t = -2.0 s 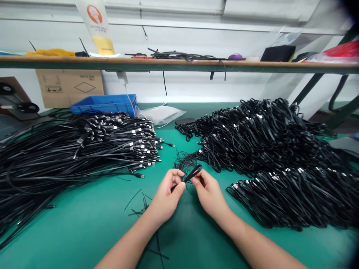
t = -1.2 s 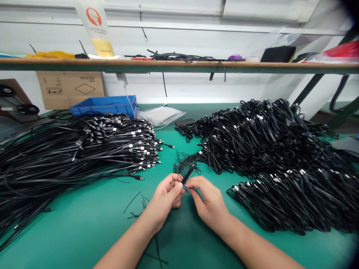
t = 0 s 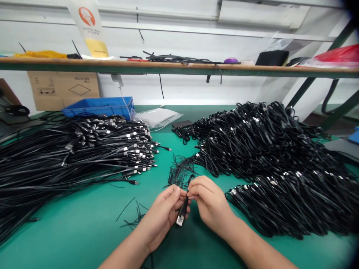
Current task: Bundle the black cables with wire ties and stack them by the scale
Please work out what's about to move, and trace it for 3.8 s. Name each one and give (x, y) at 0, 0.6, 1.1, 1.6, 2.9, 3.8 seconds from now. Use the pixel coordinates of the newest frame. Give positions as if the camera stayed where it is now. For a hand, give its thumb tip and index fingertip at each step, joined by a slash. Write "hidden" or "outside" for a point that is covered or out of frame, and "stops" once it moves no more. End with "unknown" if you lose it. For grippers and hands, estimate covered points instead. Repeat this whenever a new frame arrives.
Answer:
black wire tie: (186, 197) (185, 200) (185, 199) (186, 204) (183, 204) (185, 208)
left hand: (185, 187)/(188, 198) (185, 199)/(186, 204) (188, 201)/(187, 198) (189, 204)/(183, 204) (188, 199)/(183, 199) (187, 209)/(187, 212)
right hand: (195, 191)/(189, 200) (186, 198)/(190, 205) (193, 195)/(184, 200) (189, 206)/(189, 213) (189, 204)/(186, 211) (186, 203)/(185, 202)

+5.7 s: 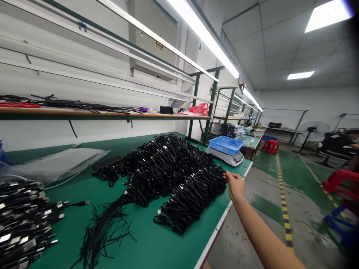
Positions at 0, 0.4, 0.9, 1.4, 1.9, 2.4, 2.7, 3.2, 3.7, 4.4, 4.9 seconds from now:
black USB cable: (222, 178) (213, 174) hidden hidden hidden hidden hidden hidden hidden hidden hidden
black USB cable: hidden hidden outside outside outside outside (42, 268) (54, 266) outside (52, 257) (84, 255)
right hand: (228, 169)/(228, 168) (215, 165)/(216, 163) outside/(43, 268) (96, 211)/(91, 214) (101, 230)/(99, 228) outside outside outside outside (125, 207)/(126, 206) (111, 224)/(105, 226)

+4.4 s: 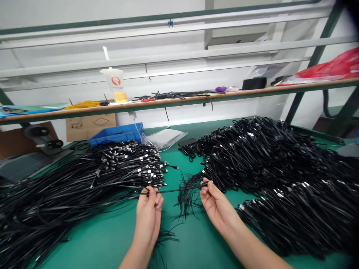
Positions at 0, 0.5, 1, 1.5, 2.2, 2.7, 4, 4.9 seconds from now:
black USB cable: (168, 191) (183, 201) (182, 203) (181, 203) (181, 204) (179, 204) (179, 207) (187, 201)
left hand: (156, 187)/(153, 191) (180, 194)/(177, 199) (179, 200)/(178, 204) (180, 199)/(179, 201) (186, 201)/(181, 204) (182, 201)/(181, 206) (183, 203)/(184, 208) (182, 201)/(185, 200)
right hand: (208, 181)/(207, 180) (198, 189)/(193, 188) (193, 202)/(190, 202) (191, 204)/(187, 206) (186, 209)/(188, 219) (185, 210)/(187, 209) (186, 210)/(191, 213) (193, 202)/(191, 192)

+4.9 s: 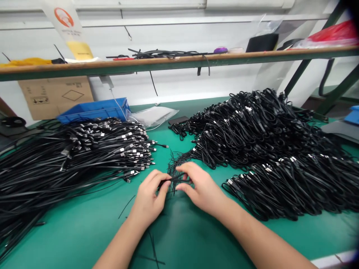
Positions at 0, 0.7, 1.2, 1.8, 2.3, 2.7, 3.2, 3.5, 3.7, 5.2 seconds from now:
black USB cable: (173, 180) (162, 176) (174, 180) (174, 179) (179, 185) (181, 187) (180, 190) (176, 190) (173, 190) (168, 189)
left hand: (167, 180)/(171, 180) (160, 177)/(163, 176) (172, 181)/(173, 182) (172, 181)/(173, 177) (177, 187)/(180, 187) (178, 191)/(185, 190) (178, 191)/(186, 192) (177, 190)/(183, 195) (176, 189)/(182, 191) (177, 186)/(180, 191)
right hand: (180, 181)/(177, 171) (192, 190)/(183, 191) (182, 177)/(181, 181) (179, 184)/(178, 185) (183, 168)/(180, 175) (183, 189)/(179, 189) (185, 183)/(184, 189) (183, 186)/(180, 193) (182, 185)/(174, 185) (181, 187)/(171, 183)

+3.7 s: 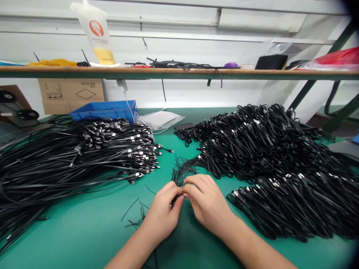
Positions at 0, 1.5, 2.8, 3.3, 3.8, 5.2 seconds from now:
black USB cable: (181, 196) (177, 195) (182, 199) (182, 211) (180, 202) (180, 192)
left hand: (184, 195)/(189, 198) (186, 192)/(188, 197) (186, 197)/(182, 194) (180, 202)/(185, 209) (184, 195)/(181, 193) (179, 197)/(178, 201)
right hand: (190, 192)/(183, 191) (190, 194)/(180, 188) (188, 196)/(185, 198) (183, 202)/(189, 209) (189, 196)/(182, 199) (182, 199)/(189, 208)

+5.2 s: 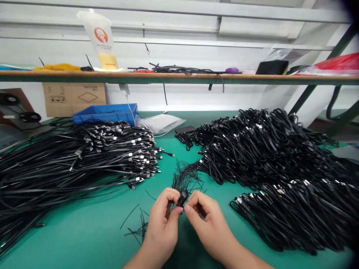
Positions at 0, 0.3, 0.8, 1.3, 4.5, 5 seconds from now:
black USB cable: (182, 200) (179, 198) (183, 210) (181, 206) hidden hidden
black USB cable: hidden hidden hidden hidden (103, 181) (158, 183)
left hand: (181, 204)/(180, 209) (180, 200)/(178, 202) (187, 204)/(179, 207) (186, 202)/(178, 204) (103, 172)/(113, 179) (166, 181)/(167, 188)
right hand: (185, 206)/(192, 217) (184, 207)/(183, 208) (186, 208)/(188, 216) (189, 207)/(183, 211) (257, 205)/(255, 200) (183, 192)/(179, 184)

